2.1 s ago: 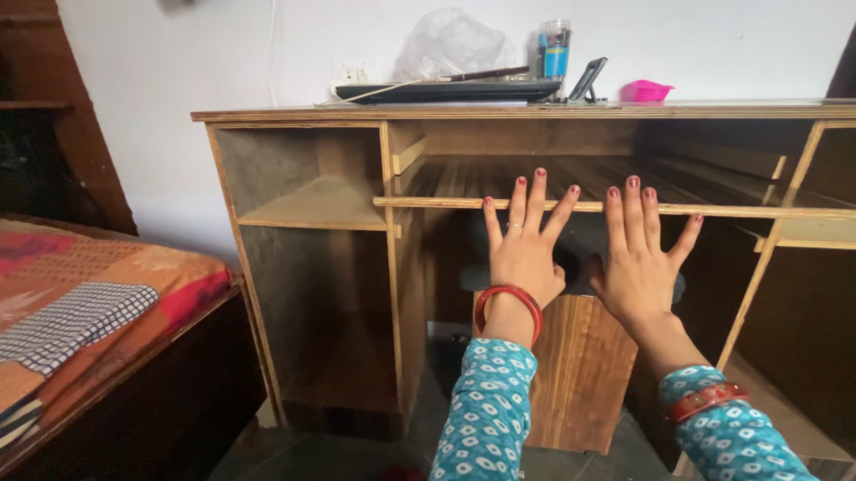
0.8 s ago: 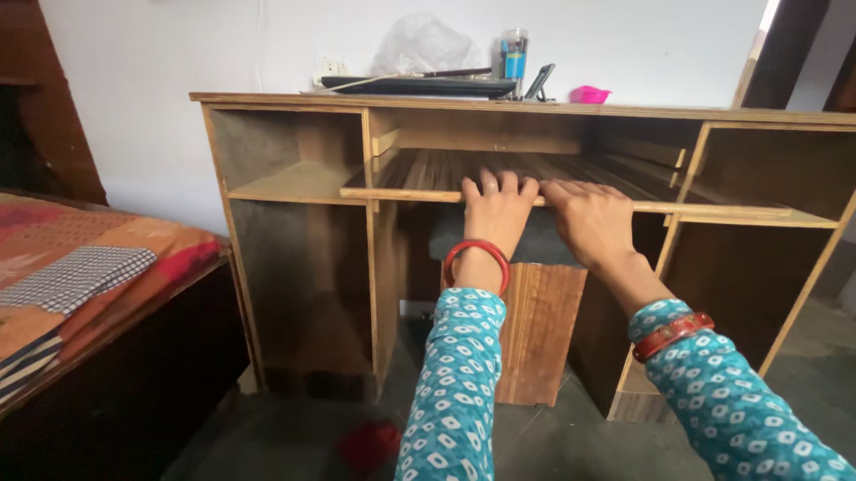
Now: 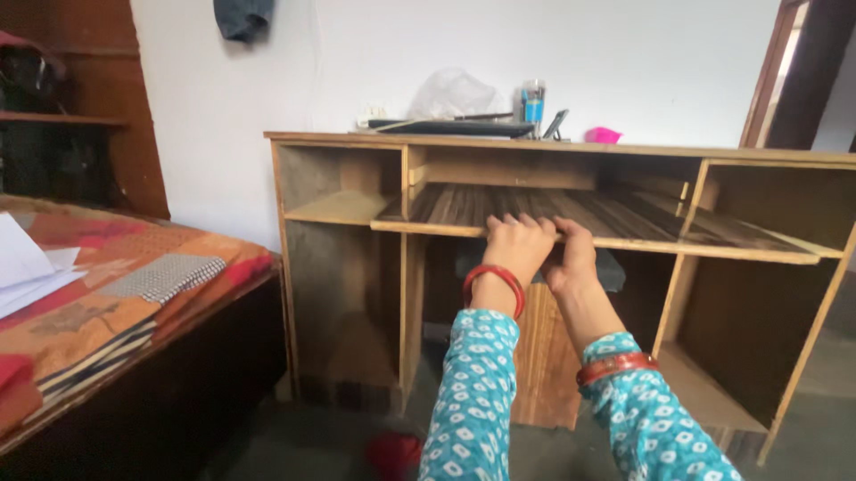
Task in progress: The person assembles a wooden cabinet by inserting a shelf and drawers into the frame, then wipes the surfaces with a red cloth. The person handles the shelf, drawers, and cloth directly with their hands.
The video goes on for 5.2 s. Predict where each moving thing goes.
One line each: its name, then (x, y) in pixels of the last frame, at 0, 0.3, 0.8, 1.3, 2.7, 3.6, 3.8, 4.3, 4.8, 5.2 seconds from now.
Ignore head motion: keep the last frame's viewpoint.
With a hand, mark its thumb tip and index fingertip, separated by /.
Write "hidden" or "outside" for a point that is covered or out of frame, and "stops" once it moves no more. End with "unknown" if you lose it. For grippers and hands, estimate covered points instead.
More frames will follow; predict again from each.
dark wood-grain shelf board: (551, 214) (555, 213) (557, 211) (565, 211) (666, 299) (705, 343) (703, 349) (734, 358) (776, 385) (815, 405)
left hand: (536, 229)/(532, 226) (537, 234)/(539, 223) (546, 233)/(542, 222) (545, 241)/(548, 225) (639, 384)/(657, 339) (673, 430)/(687, 386) (669, 435)/(684, 390) (701, 455)/(713, 406) outside/(775, 448) outside/(844, 476)
right hand: (560, 215)/(543, 214) (567, 220)/(559, 222) (570, 282)/(571, 227) (614, 254)/(594, 224) (704, 335)/(682, 311) (735, 383)/(715, 364) (731, 386)/(716, 370) (756, 399)/(737, 380) (822, 442)/(781, 414) outside/(826, 442)

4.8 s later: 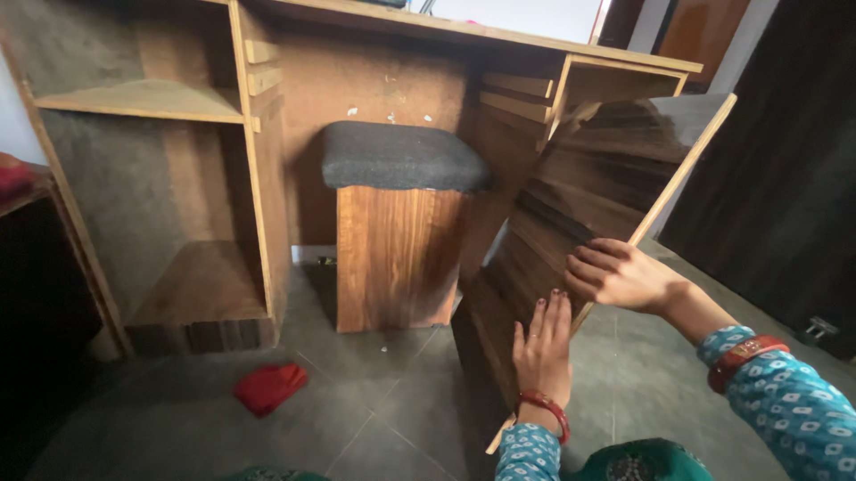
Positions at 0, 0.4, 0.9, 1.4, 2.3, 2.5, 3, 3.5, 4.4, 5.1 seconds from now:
dark wood-grain shelf board: (568, 247) (592, 259) (608, 266) (610, 266) (595, 276) (592, 277) (591, 279) (598, 276) (619, 299) (616, 294)
left hand: (560, 342)/(565, 295) (600, 354)/(604, 305) (635, 366)/(633, 315) (640, 371)/(637, 327) (622, 383)/(619, 333) (620, 384)/(614, 332) (614, 389)/(610, 341) (674, 226)/(667, 185) (756, 235)/(728, 212) (759, 224)/(745, 219)
right hand: (594, 284)/(570, 269) (624, 298)/(596, 284) (648, 313)/(621, 291) (651, 323)/(623, 301) (630, 342)/(608, 324) (626, 345)/(606, 325) (619, 347)/(597, 318) (633, 354)/(614, 335) (657, 342)/(653, 315) (707, 271)/(742, 237)

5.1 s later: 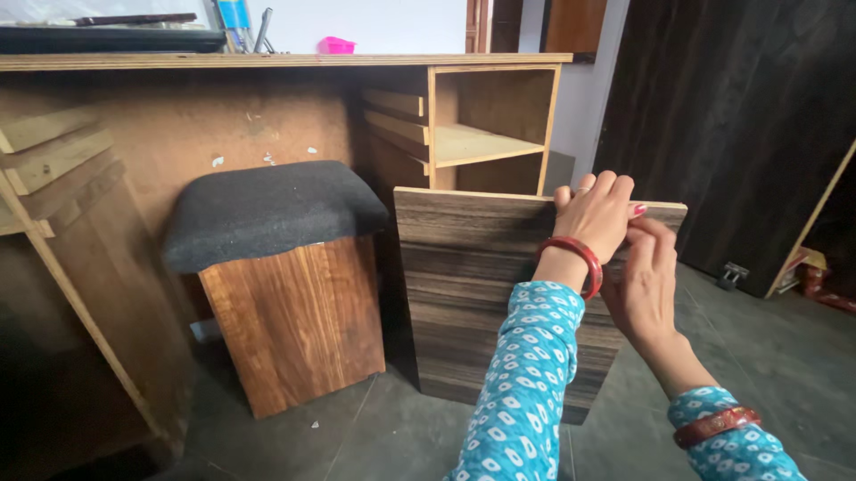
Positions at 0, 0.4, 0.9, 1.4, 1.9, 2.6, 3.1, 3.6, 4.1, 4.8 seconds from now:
dark wood-grain shelf board: (515, 305) (527, 306) (526, 307) (544, 303) (557, 310) (630, 259) (576, 191) (432, 131) (342, 142) (195, 187)
left hand: (639, 204)/(626, 199) (562, 198)/(555, 172) (538, 217)/(501, 213) (547, 213)/(523, 219) (547, 210)/(546, 217) (522, 124)/(487, 144) (368, 90)/(320, 125) (368, 210)/(377, 145) (247, 209)/(257, 184) (135, 251)/(144, 221)
right hand: (597, 265)/(622, 224) (578, 211)/(612, 186) (576, 218)/(629, 186) (486, 306)/(545, 263) (485, 360)/(540, 326) (589, 408)/(630, 344) (598, 322)/(595, 259) (520, 189)/(487, 178) (402, 207)/(367, 181) (282, 232)/(240, 213)

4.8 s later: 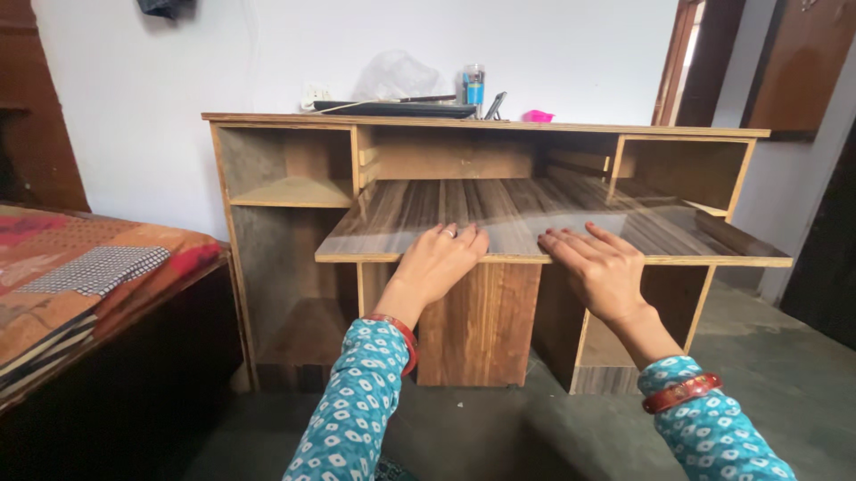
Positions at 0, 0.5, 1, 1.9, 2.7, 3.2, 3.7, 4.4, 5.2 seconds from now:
dark wood-grain shelf board: (515, 216) (500, 216) (502, 202) (503, 188) (491, 200) (491, 202) (492, 203) (493, 230) (485, 224)
left hand: (465, 250)/(474, 233) (453, 246)/(461, 237) (458, 223)/(462, 220) (454, 202)/(462, 199) (455, 207)/(462, 206) (456, 224)/(462, 217) (461, 225)/(465, 218) (455, 252)/(459, 249) (460, 247)/(464, 243)
right hand: (564, 254)/(544, 236) (556, 256)/(531, 234) (553, 230)/(534, 214) (549, 203)/(532, 196) (548, 226)/(529, 205) (544, 236)/(526, 217) (589, 247)/(579, 226) (603, 263)/(586, 242) (594, 256)/(578, 240)

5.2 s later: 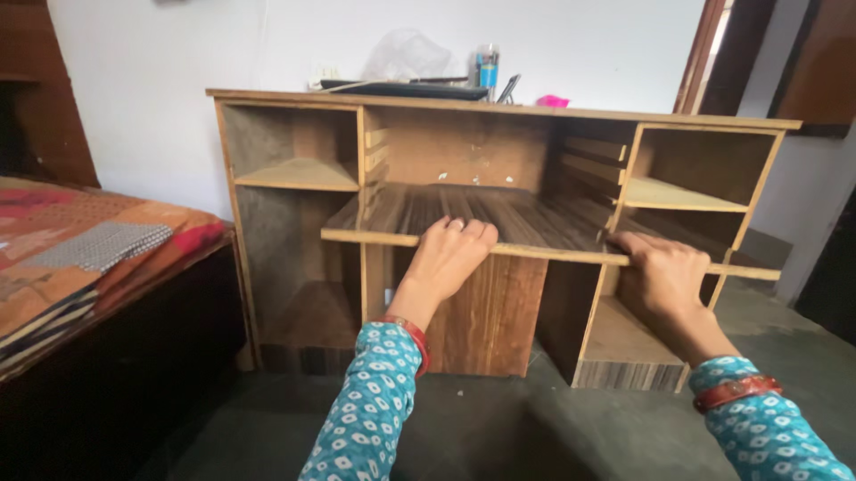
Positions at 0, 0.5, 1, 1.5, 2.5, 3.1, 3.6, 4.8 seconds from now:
left hand: (476, 246)/(480, 241) (470, 252)/(478, 243) (465, 254)/(477, 242) (448, 247)/(463, 237) (461, 249)/(472, 233) stops
right hand: (629, 263)/(611, 244) (640, 272)/(620, 249) (628, 266)/(620, 250) (610, 260)/(600, 240) (617, 270)/(601, 246) (617, 264)/(606, 241) (627, 263)/(621, 244) (622, 256)/(605, 236)

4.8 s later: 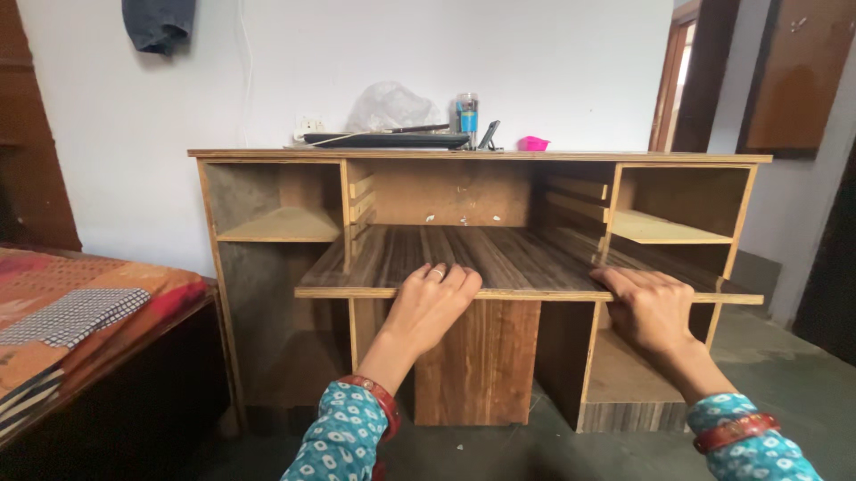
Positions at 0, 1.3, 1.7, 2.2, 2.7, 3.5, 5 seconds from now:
dark wood-grain shelf board: (495, 261) (497, 252) (492, 250) (489, 241) (480, 233) (458, 223) (456, 222)
left hand: (454, 292)/(462, 279) (445, 269)/(450, 267) (445, 267)/(449, 267) (444, 269)/(452, 263) (436, 256)/(444, 245) (427, 279)/(439, 228) (446, 269)/(436, 228)
right hand: (615, 296)/(596, 276) (588, 275)/(578, 270) (579, 273)/(568, 268) (578, 277)/(561, 264) (558, 260)/(545, 244) (460, 270)/(465, 229) (451, 273)/(460, 226)

